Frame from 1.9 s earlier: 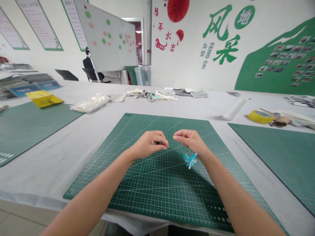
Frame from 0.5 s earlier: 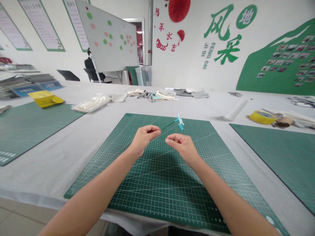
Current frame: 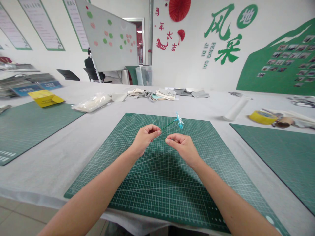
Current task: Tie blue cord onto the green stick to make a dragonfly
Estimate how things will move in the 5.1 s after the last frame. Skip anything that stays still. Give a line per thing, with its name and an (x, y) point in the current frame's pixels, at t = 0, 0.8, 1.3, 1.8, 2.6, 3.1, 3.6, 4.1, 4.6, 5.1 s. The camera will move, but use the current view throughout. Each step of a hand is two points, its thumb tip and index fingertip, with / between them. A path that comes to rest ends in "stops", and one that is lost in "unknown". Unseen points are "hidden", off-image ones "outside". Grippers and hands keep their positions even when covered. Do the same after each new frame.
green stick with blue cord dragonfly: (176, 121) (172, 127) (170, 136) (171, 141) (175, 134) (176, 132) (174, 140) (180, 155) (183, 126) (175, 119)
left hand: (162, 132)/(160, 132) (156, 133)/(158, 135) (159, 137)/(162, 139) (161, 139)/(163, 143) (159, 136)/(160, 137) (158, 134)/(160, 136) (162, 139)/(163, 143) (165, 146)/(168, 151) (166, 136)/(165, 136) (164, 133)/(162, 134)
right hand: (167, 140)/(166, 143) (167, 139)/(166, 142) (171, 136)/(170, 139) (172, 136)/(171, 138) (168, 141)/(166, 143) (168, 141)/(165, 142) (171, 139)/(168, 141) (173, 139)/(173, 141) (172, 138)/(173, 139) (169, 141)/(169, 142)

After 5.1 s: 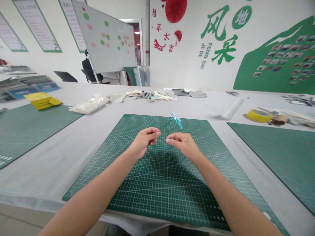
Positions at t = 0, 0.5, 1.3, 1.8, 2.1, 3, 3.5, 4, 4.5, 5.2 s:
green stick with blue cord dragonfly: (173, 119) (173, 119) (174, 121) (174, 122) (174, 122) (176, 130) (176, 130) (174, 132) (182, 151) (182, 131)
left hand: (162, 133)/(160, 134) (162, 134)/(162, 132) (162, 135)/(162, 133) (162, 135)/(162, 133) (162, 135)/(162, 133) (159, 135)/(161, 135) (158, 135)/(160, 136) (160, 136)/(162, 137) (166, 144)/(168, 147) (162, 136)/(162, 137)
right hand: (167, 141)/(167, 142) (166, 141)/(166, 144) (165, 142)/(166, 144) (165, 143)/(165, 145) (164, 142)/(165, 144) (164, 143)/(163, 145) (165, 142)/(162, 144) (170, 138)/(166, 139) (174, 137)/(174, 139) (168, 141)/(168, 141)

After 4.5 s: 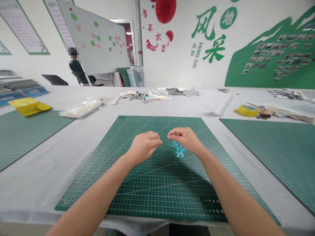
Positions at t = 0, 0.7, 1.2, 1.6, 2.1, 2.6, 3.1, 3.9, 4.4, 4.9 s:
green stick with blue cord dragonfly: (176, 149) (175, 130) (168, 126) (169, 130) (173, 148) (181, 152) (170, 124) (170, 130) (163, 142) (175, 151)
left hand: (160, 144)/(162, 147) (156, 135)/(156, 137) (152, 133)/(152, 134) (152, 135)/(154, 136) (158, 141)/(158, 144) (161, 145)/(163, 148) (154, 133)/(154, 134) (153, 135)/(155, 137) (158, 141)/(159, 144) (159, 145)/(161, 148)
right hand: (168, 137)/(168, 138) (162, 140)/(163, 141) (157, 143)/(157, 146) (157, 143)/(157, 145) (165, 136)/(163, 139) (167, 138)/(168, 139) (159, 141)/(160, 143) (159, 141)/(157, 144) (165, 136)/(162, 138) (167, 136)/(166, 138)

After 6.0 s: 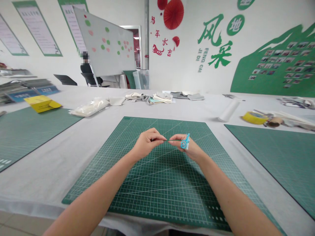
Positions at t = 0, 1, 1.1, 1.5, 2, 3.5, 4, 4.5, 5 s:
green stick with blue cord dragonfly: (182, 141) (170, 124) (170, 123) (170, 126) (170, 130) (183, 149) (174, 130) (172, 133) (173, 148)
left hand: (163, 140)/(166, 141) (156, 133)/(157, 132) (157, 133)/(157, 132) (157, 134)/(159, 133) (155, 135)/(158, 135) (165, 144)/(166, 146) (157, 135)/(158, 135) (155, 135)/(157, 136) (161, 142)/(163, 145)
right hand: (170, 142)/(171, 143) (179, 136)/(174, 132) (175, 137)/(170, 135) (161, 140)/(158, 139) (162, 144)/(159, 146) (168, 141)/(169, 143) (161, 146)/(164, 148) (161, 146)/(158, 149) (171, 137)/(168, 139)

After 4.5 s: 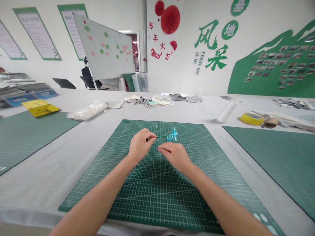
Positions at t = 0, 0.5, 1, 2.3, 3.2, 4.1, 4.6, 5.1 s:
green stick with blue cord dragonfly: (170, 136) (172, 151) (183, 160) (173, 137) (184, 162) (170, 131) (171, 142) (173, 153)
left hand: (154, 138)/(156, 139) (160, 145)/(162, 148) (164, 150)/(166, 152) (156, 140)/(158, 141) (165, 152)/(167, 154) (154, 137)/(155, 138) (158, 143)/(160, 144) (160, 147)/(162, 149)
right hand: (160, 149)/(156, 152) (170, 140)/(166, 141) (170, 141)/(170, 144) (164, 146)/(160, 147) (170, 142)/(170, 144) (160, 150)/(160, 155) (168, 142)/(164, 143) (170, 140)/(167, 141)

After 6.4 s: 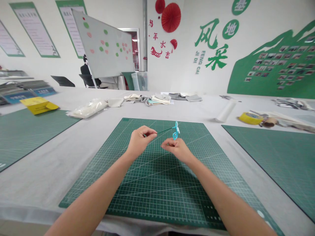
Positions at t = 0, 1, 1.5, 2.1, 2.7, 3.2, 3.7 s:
green stick with blue cord dragonfly: (173, 129) (173, 135) (174, 153) (182, 155) (174, 131) (166, 126) (165, 124)
left hand: (156, 134)/(157, 135) (156, 138)/(158, 139) (162, 146)/(163, 149) (164, 147)/(167, 149) (157, 136)/(158, 136) (151, 132)/(154, 132) (150, 131)/(151, 131)
right hand: (162, 146)/(163, 150) (165, 143)/(161, 144) (171, 137)/(168, 138) (170, 139)/(170, 141) (160, 149)/(161, 150) (162, 149)/(164, 152) (193, 143)/(189, 134)

